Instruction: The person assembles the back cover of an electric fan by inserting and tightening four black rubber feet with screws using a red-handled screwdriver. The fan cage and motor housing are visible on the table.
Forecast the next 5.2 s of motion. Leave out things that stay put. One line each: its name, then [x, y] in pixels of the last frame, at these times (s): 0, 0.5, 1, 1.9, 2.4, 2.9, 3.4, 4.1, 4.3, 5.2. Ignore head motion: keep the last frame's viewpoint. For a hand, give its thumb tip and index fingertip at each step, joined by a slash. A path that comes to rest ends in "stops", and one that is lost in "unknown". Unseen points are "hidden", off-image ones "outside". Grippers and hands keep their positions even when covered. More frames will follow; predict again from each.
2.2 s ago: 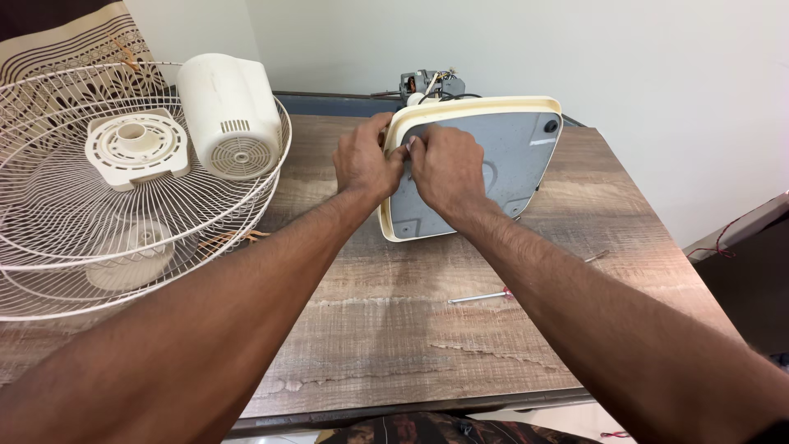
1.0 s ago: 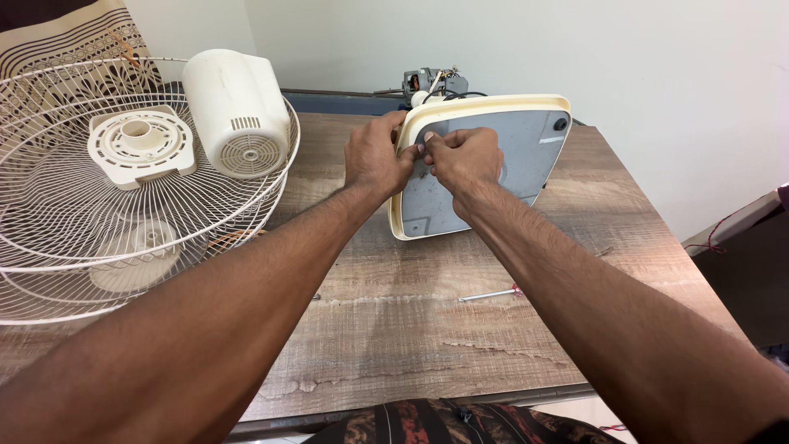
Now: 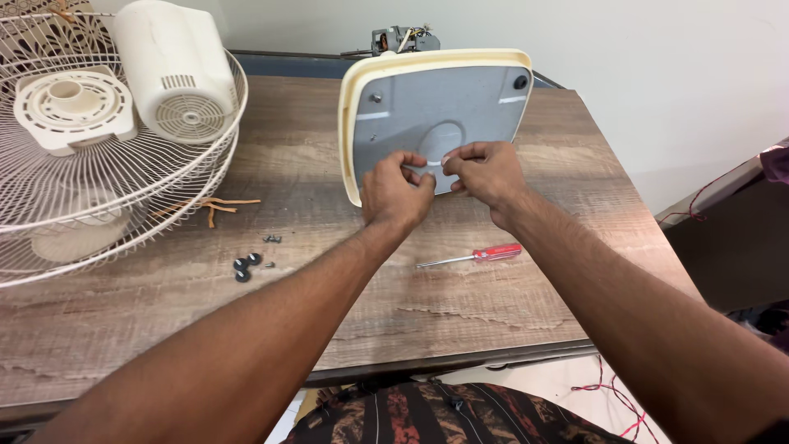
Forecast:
red-handled screwdriver: [475, 257] [475, 257] [491, 249] [491, 160] [452, 142] [435, 145] [431, 143] [426, 145] [424, 145] [431, 142]
left hand: [430, 178]/[420, 166] [482, 230]/[477, 218] [481, 255]/[483, 241] [364, 119]/[337, 93] [372, 103]/[350, 68] [375, 105]/[360, 69] [376, 106]/[360, 71] [376, 108]/[361, 75] [378, 108]/[364, 74] [384, 108]/[365, 75]
right hand: [447, 166]/[446, 165] [498, 209]/[498, 207] [507, 252]/[499, 236] [493, 166]/[487, 154] [450, 153]/[452, 137] [434, 159]/[440, 146] [431, 158]/[439, 143] [425, 164]/[438, 145] [422, 162]/[437, 144] [438, 154]/[447, 152]

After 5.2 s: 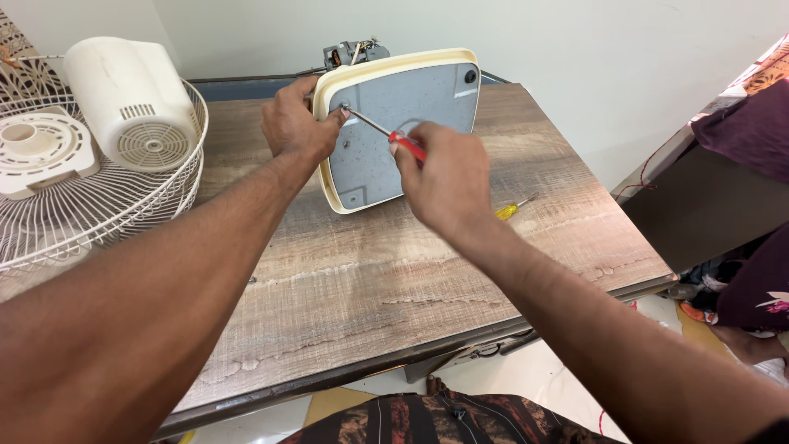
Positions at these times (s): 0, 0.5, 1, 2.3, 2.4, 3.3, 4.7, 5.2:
right hand: [402, 148]/[411, 147] [387, 151]/[411, 152] [413, 135]/[402, 145] [400, 150]/[420, 150] [403, 148]/[424, 135] [412, 155]/[426, 136] [411, 127]/[403, 146] [407, 146]/[430, 144]

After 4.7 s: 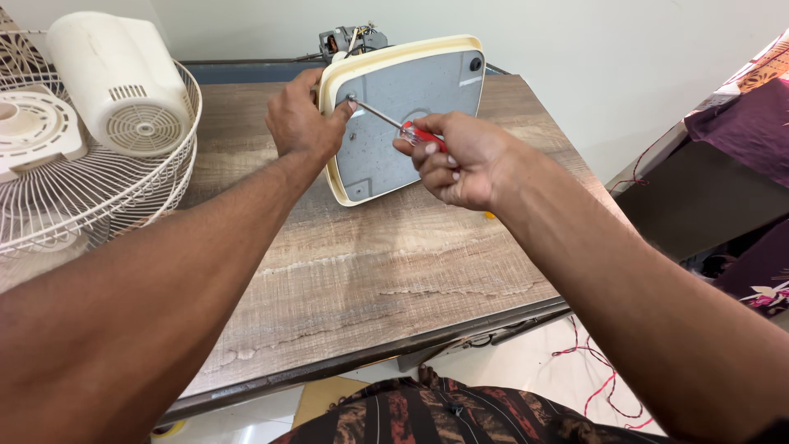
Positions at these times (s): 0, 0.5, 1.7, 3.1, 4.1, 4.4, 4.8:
right hand: [413, 119]/[404, 139] [409, 139]/[432, 137] [408, 132]/[394, 160] [413, 138]/[438, 163] [412, 149]/[434, 137] [419, 139]/[421, 159] [422, 145]/[438, 156]

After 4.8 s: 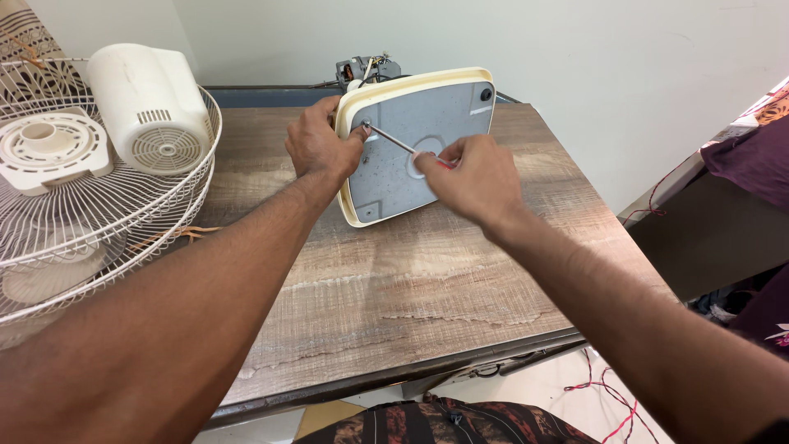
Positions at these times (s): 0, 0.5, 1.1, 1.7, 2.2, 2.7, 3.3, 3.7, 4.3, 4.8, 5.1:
red-handled screwdriver: [417, 154] [427, 148] [427, 154] [445, 182] [438, 250] [438, 256] [434, 263] stops
small metal screw: [366, 125] [366, 124] [361, 126] [362, 120] [362, 120] [362, 120] [364, 131] [367, 135] [373, 141] [334, 197] [301, 226]
left hand: [368, 132]/[351, 111] [367, 132]/[347, 107] [365, 135]/[342, 109] [386, 167]/[379, 175] [389, 257]/[393, 270] [382, 260]/[377, 275] [370, 149]/[347, 120] [370, 150]/[344, 124] [372, 150]/[338, 114] [333, 204]/[333, 205] [297, 229]/[294, 230]
right hand: [430, 168]/[446, 178] [435, 158]/[439, 138] [431, 166]/[437, 149] [440, 195]/[446, 175] [442, 256]/[437, 249] [437, 258]/[435, 238] [366, 130]/[378, 143] [371, 140]/[374, 126] [375, 143]/[376, 133] [337, 197]/[337, 192] [306, 225]/[304, 221]

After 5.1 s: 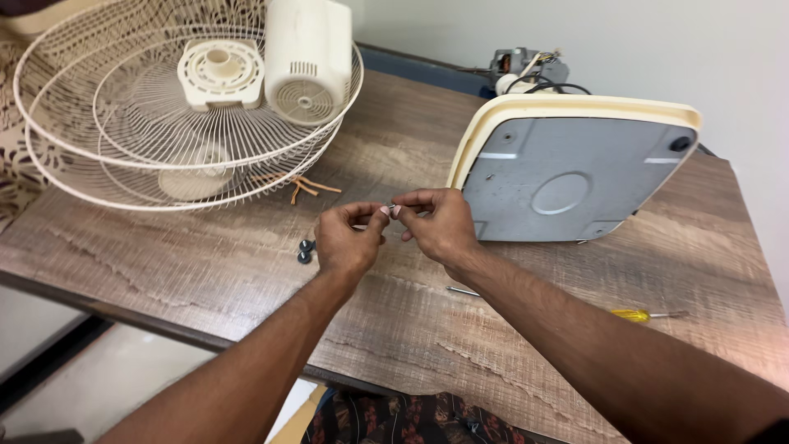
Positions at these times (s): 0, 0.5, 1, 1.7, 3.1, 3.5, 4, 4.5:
small metal screw: [391, 208] [353, 221] [334, 223] hidden hidden hidden hidden hidden
black rubber foot with screw: [314, 236] [314, 236] [314, 236] [323, 209] [519, 150] [504, 147] [498, 145] [500, 142]
left hand: [387, 212]/[383, 211] [331, 225]/[326, 220] [296, 246]/[285, 229] [325, 227]/[316, 210] [501, 159]/[482, 97] [496, 147]/[490, 106] [493, 148]/[495, 113] [492, 147]/[496, 110]
right hand: [396, 212]/[396, 206] [357, 224]/[358, 220] [342, 226]/[340, 217] [325, 205]/[327, 204] [524, 156]/[524, 150] [514, 154]/[516, 147] [505, 151]/[508, 145] [506, 147]/[512, 144]

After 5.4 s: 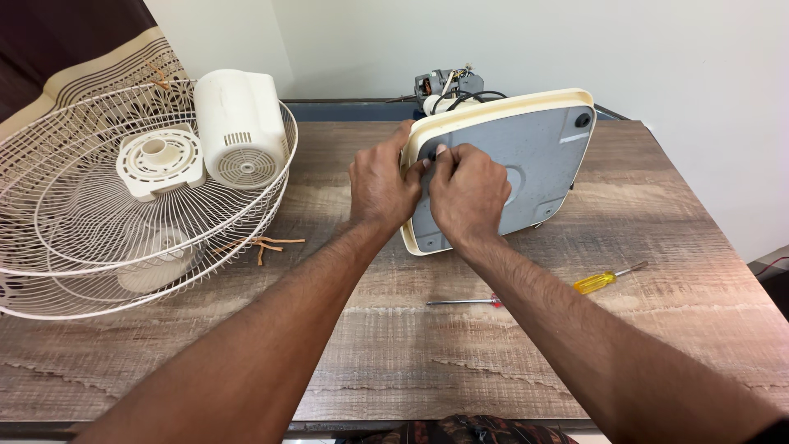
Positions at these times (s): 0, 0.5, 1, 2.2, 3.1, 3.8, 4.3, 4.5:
right hand: [443, 151]/[445, 176] [436, 146]/[449, 157] [433, 155]/[443, 161] [437, 155]/[447, 164] [435, 160]/[446, 163] [441, 163]/[454, 161] [432, 157]/[444, 168] [437, 159]/[433, 177]

